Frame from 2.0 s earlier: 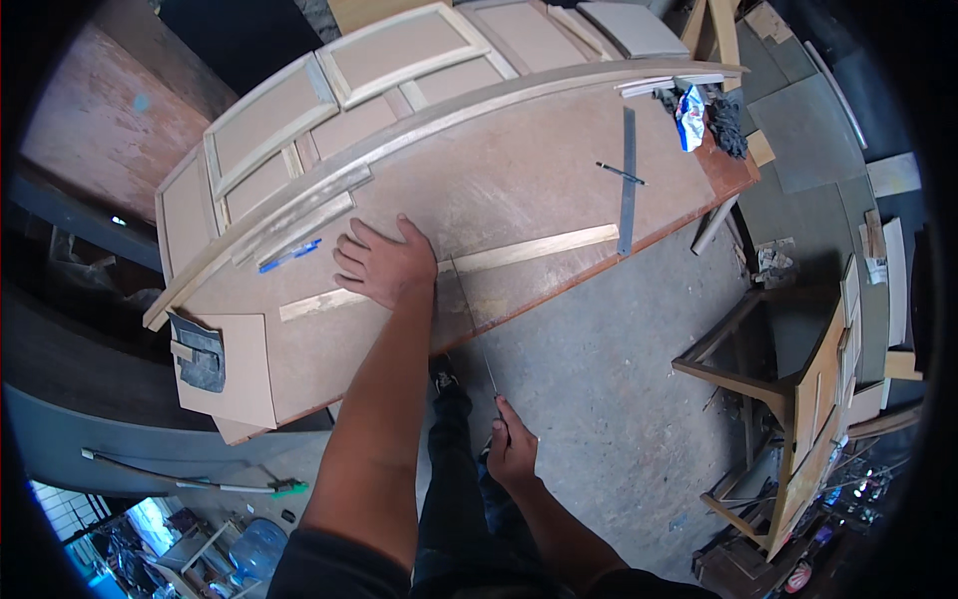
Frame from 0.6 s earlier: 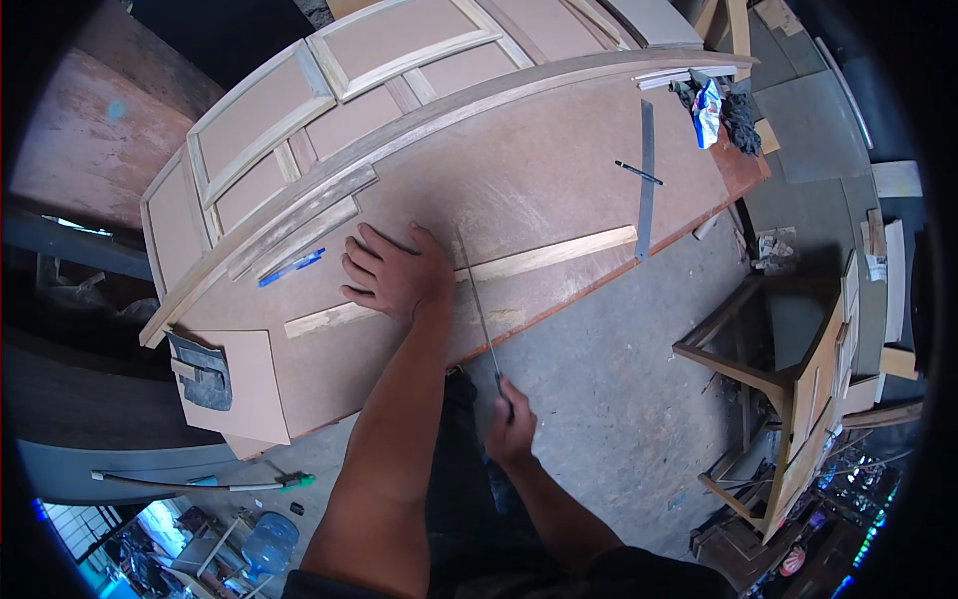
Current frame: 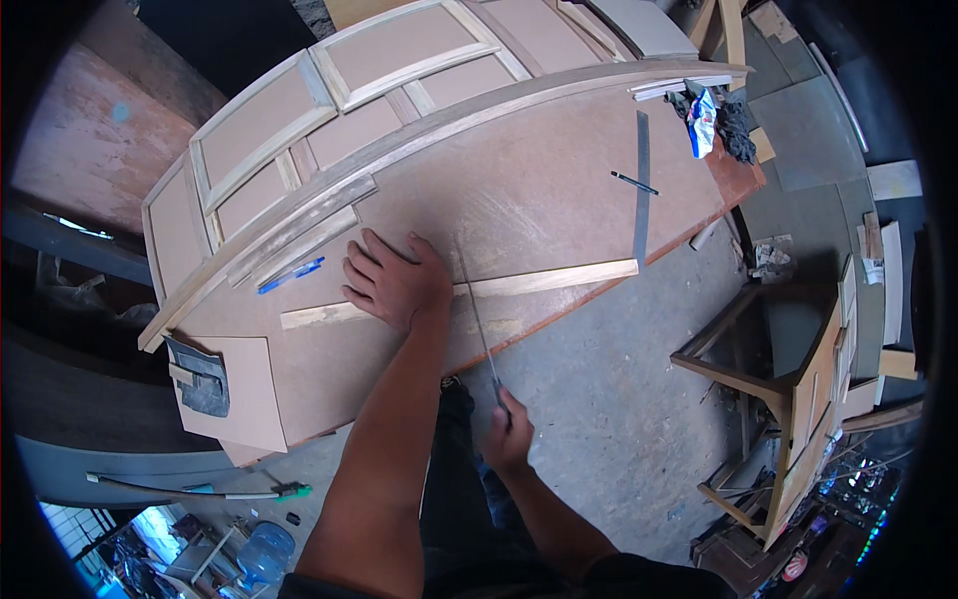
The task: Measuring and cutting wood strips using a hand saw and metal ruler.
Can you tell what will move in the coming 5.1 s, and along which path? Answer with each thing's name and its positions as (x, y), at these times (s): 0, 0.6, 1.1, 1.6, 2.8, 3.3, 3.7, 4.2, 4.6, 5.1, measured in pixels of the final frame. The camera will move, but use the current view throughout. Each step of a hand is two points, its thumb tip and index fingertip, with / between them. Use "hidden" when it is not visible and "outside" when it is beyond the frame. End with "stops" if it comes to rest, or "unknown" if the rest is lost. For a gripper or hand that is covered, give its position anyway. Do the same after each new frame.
narrow hand saw: (485, 344) (482, 320) (486, 322) (485, 329) (477, 311) (490, 346) (489, 343) (500, 384) (501, 382) (507, 388)
left hand: (410, 238)/(360, 231) (410, 243)/(360, 239) (406, 239)/(345, 252) unknown
right hand: (496, 411)/(501, 392) (504, 378)/(504, 356) (502, 387)/(503, 367) (505, 395)/(507, 375) (498, 383)/(493, 362) (504, 403)/(499, 383) (503, 405)/(500, 386) (509, 434)/(508, 414) (513, 432)/(509, 412) (517, 440)/(512, 421)

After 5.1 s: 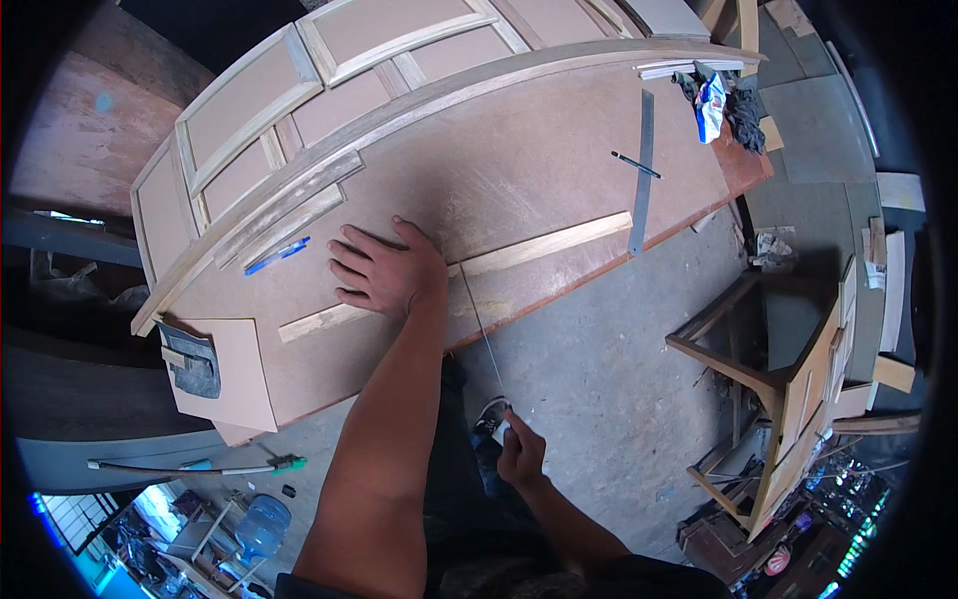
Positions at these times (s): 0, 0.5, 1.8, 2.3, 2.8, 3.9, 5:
narrow hand saw: (495, 370) (480, 345) (475, 324) (465, 293) (470, 309) (468, 318) (483, 380)
right hand: (503, 422)/(500, 404) (490, 400)/(488, 379) (489, 388)/(486, 366) (482, 365)/(476, 343) (486, 378)/(484, 357) (486, 386)/(485, 364) (488, 427)/(488, 406)

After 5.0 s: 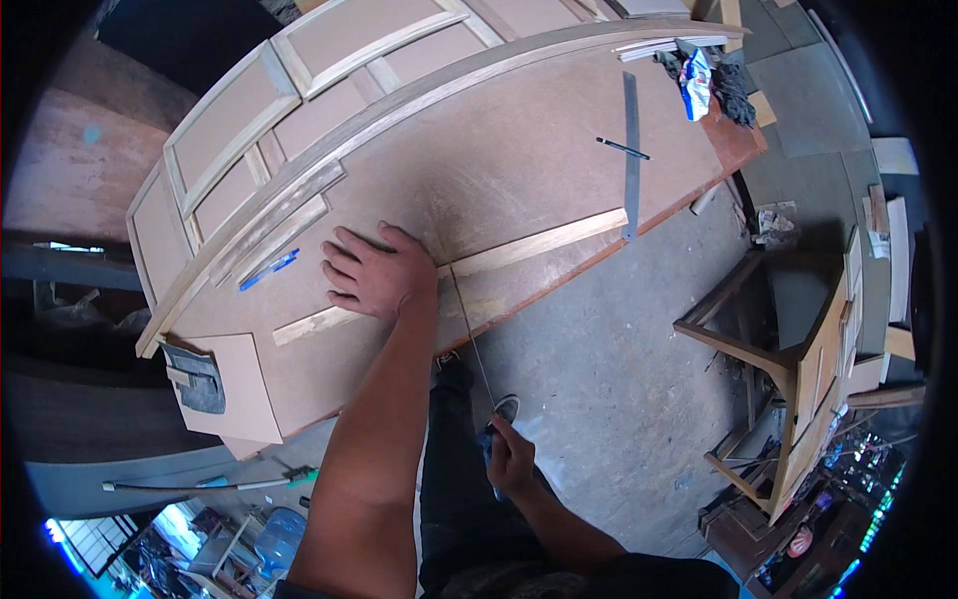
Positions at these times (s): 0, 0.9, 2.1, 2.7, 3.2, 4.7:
narrow hand saw: (485, 379) (485, 375) (483, 382) (458, 294) (461, 298) (528, 170)
right hand: (493, 426)/(492, 405) (492, 427)/(491, 406) (498, 433)/(496, 415) (481, 366)/(477, 345) (484, 374)/(479, 354) (510, 240)/(532, 200)

